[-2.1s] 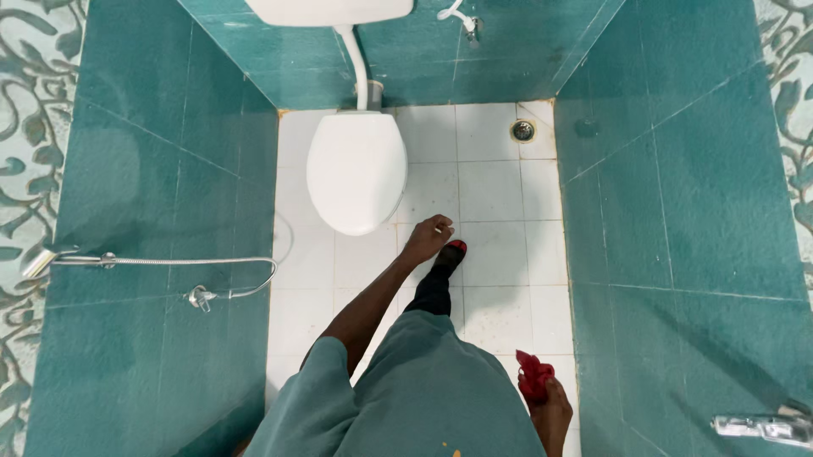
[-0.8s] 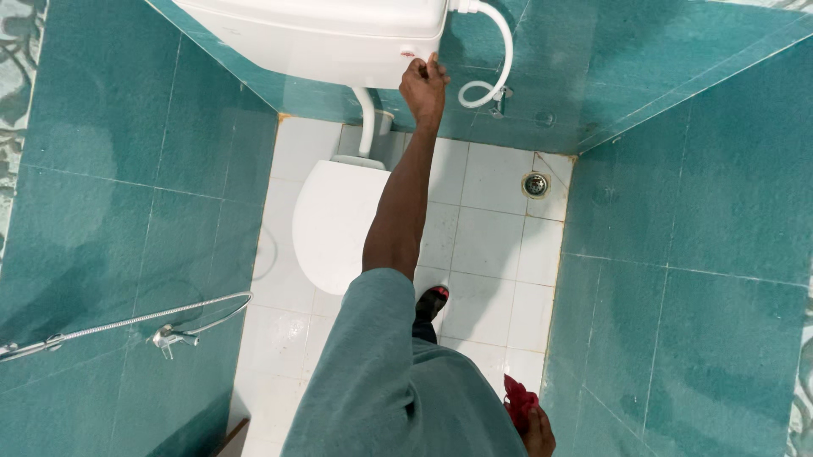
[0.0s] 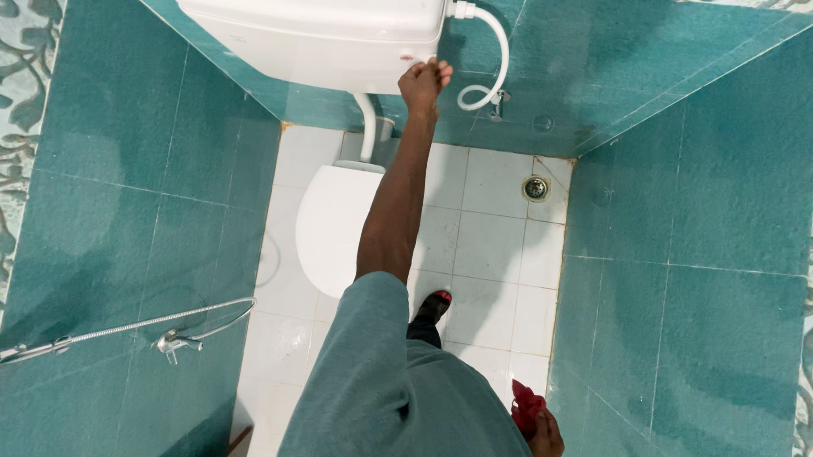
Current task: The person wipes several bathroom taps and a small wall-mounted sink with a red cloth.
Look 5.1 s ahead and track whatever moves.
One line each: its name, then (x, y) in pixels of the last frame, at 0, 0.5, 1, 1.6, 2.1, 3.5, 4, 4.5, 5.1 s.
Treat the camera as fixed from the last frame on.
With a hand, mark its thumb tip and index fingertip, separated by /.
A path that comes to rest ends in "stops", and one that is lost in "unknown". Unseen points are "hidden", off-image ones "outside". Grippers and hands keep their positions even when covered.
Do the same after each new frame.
red cloth: (526, 405) (517, 398) (523, 404) (520, 395) (527, 405) (529, 393) (557, 399) (558, 423) (570, 435)
left hand: (433, 55)/(438, 62) (420, 57)/(424, 68) (409, 52)/(419, 65) (449, 264)/(441, 258) (425, 271)/(419, 269) (439, 285)/(431, 285) (433, 280)/(427, 280) (449, 272)/(443, 271) (480, 261)/(474, 257)
right hand: (541, 408)/(538, 400) (533, 399)/(527, 392) (538, 408)/(535, 398) (534, 400)/(532, 391) (541, 408)/(540, 399) (549, 396)/(542, 390) (581, 404)/(571, 395) (580, 435)/(580, 422) outside/(581, 434)

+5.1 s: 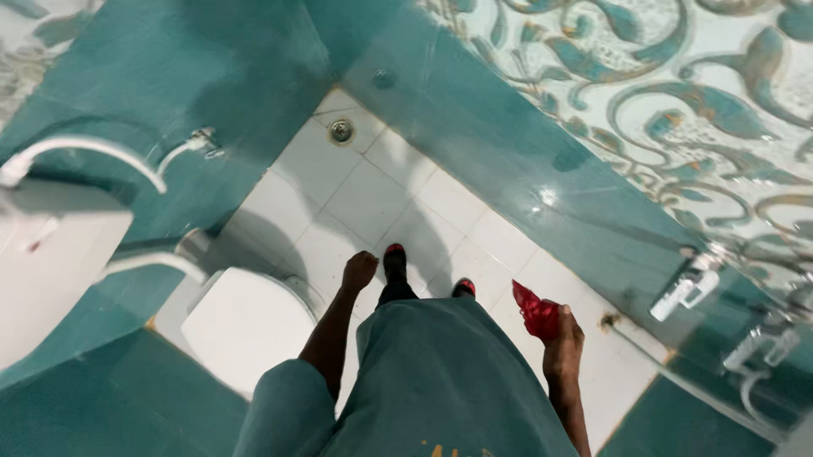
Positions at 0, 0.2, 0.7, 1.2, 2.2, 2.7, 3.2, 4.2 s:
red cloth: (537, 314) (552, 311) (672, 282) (643, 289) (634, 289) (637, 289) stops
left hand: (382, 254)/(377, 255) (385, 240)/(378, 240) (417, 253)/(410, 251) (374, 285)/(368, 292) (384, 275)/(378, 284) (386, 273)/(378, 282) (382, 278)/(374, 288) (381, 289)/(371, 300)
right hand: (566, 308)/(545, 305) (573, 314)/(563, 308) (686, 296)/(692, 281) (631, 291)/(649, 280) (628, 304)/(641, 290) (620, 306)/(626, 287) (620, 301)/(624, 280) (627, 299)/(646, 275)

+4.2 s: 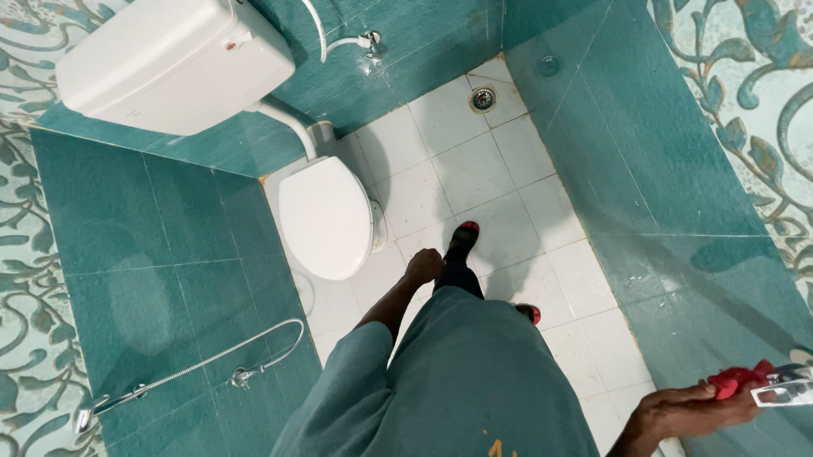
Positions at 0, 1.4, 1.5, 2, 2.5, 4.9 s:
red cloth: (737, 380) (760, 369) (745, 372) (770, 389) (763, 428) hidden
left hand: (450, 262)/(436, 267) (447, 261)/(439, 269) (447, 261)/(440, 269) (450, 263)/(439, 269) (446, 255)/(440, 258) (520, 277)/(516, 248)
right hand: (712, 386)/(750, 374) (789, 386)/(755, 360) (773, 396)/(739, 365) (759, 390)/(773, 380) (749, 424)/(768, 428) (774, 407)/(791, 407)

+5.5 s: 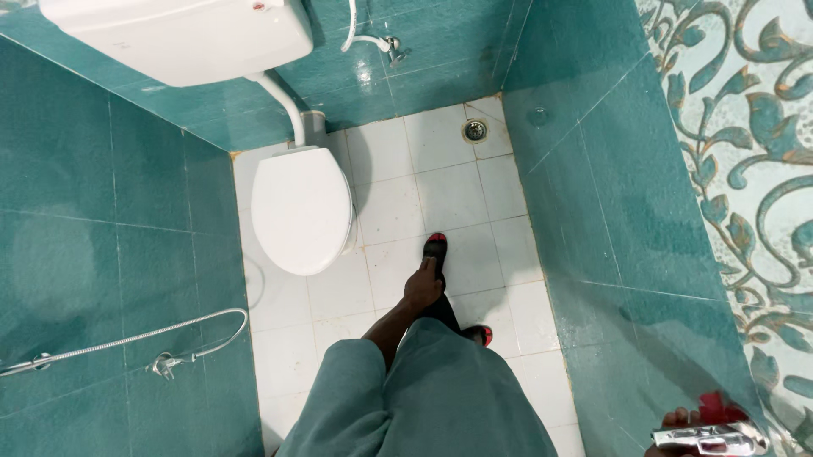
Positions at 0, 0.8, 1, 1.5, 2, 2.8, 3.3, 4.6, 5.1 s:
red cloth: (718, 409) (698, 434) (663, 443) (610, 402) (681, 428) (653, 350) (675, 372) (713, 374) (705, 430)
left hand: (440, 279)/(430, 253) (455, 274)/(449, 247) (455, 273)/(450, 246) (463, 273)/(462, 246) (462, 256)/(464, 229) (464, 253)/(463, 229) (474, 256)/(475, 231) (469, 245)/(466, 222) (470, 243)/(464, 221)
right hand: (745, 418)/(754, 413) (684, 433)/(698, 428) (678, 438)/(694, 433) (624, 402)/(619, 388) (718, 448)/(689, 419) (627, 369)/(645, 359) (668, 356)/(691, 366) (704, 389)/(725, 388) (666, 429)/(693, 425)

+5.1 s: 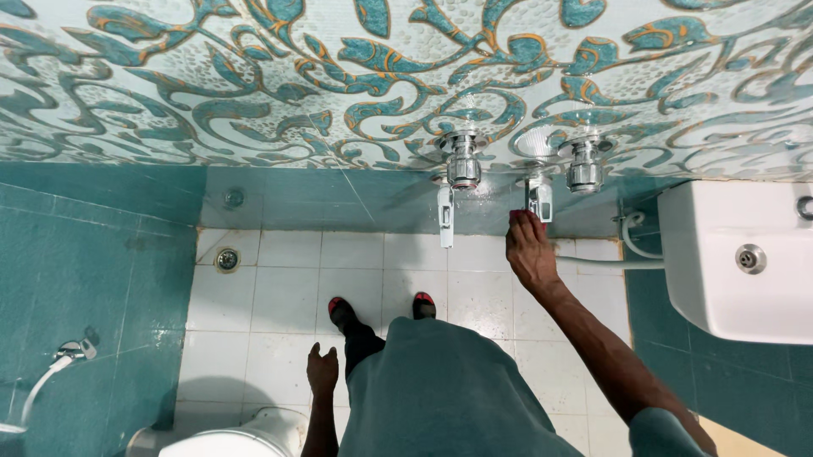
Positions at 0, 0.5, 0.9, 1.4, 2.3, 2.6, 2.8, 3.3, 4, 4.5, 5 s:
red cloth: (521, 216) (557, 209) (555, 209) (600, 155) (434, 151) (424, 161) (552, 150) (539, 154) (559, 154) (547, 181) (568, 270)
left hand: (335, 342)/(315, 339) (337, 349)/(316, 347) (336, 339)/(317, 336) (334, 330)/(315, 324) (324, 329)/(307, 321) (325, 310)/(310, 300) (328, 306)/(313, 296) (327, 312)/(313, 303) (343, 289)/(330, 278) (348, 283)/(338, 270) (402, 267)/(407, 253)
right hand: (518, 242)/(517, 222) (561, 209)/(561, 203) (555, 210)/(556, 212) (595, 192)/(607, 176) (424, 199)/(421, 186) (440, 198)/(434, 176) (541, 176)/(545, 158) (537, 179)/(536, 162) (571, 163)/(577, 147) (544, 198)/(552, 179) (563, 288)/(563, 285)

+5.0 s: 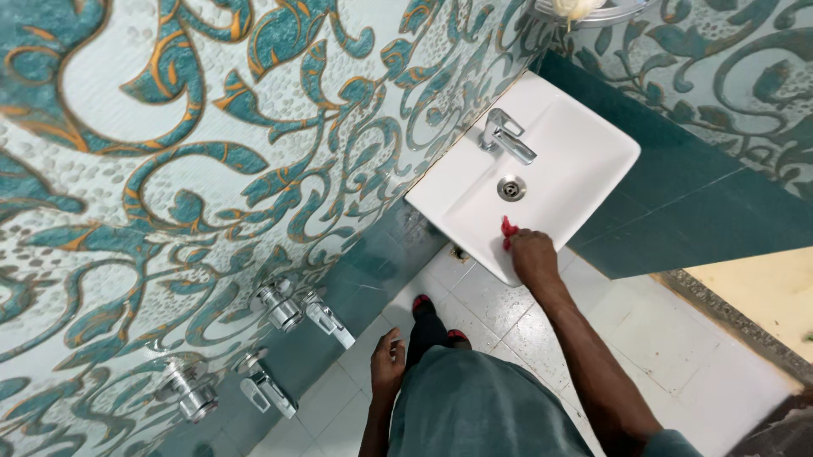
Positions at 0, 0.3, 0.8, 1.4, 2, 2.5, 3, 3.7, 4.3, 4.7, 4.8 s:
red cloth: (508, 232) (544, 217) (547, 85) (629, 123) (525, 228) (598, 174) (578, 206) (536, 127) (487, 159) (531, 114) (532, 101)
left hand: (402, 340)/(397, 326) (434, 277)/(431, 260) (486, 197)/(481, 176) (491, 176)/(488, 159) (491, 189)/(487, 174) (520, 224)/(511, 209) (522, 223)/(514, 212) (530, 221)/(518, 215) (526, 220)/(523, 223) stops
right hand: (517, 248)/(515, 245) (560, 221)/(557, 222) (540, 119)/(537, 101) (623, 149)/(619, 132) (533, 251)/(525, 245) (602, 188)/(597, 190) (593, 209)/(586, 205) (543, 161)/(536, 139) (497, 190)/(484, 173) (552, 148)/(535, 121) (559, 128)/(539, 108)

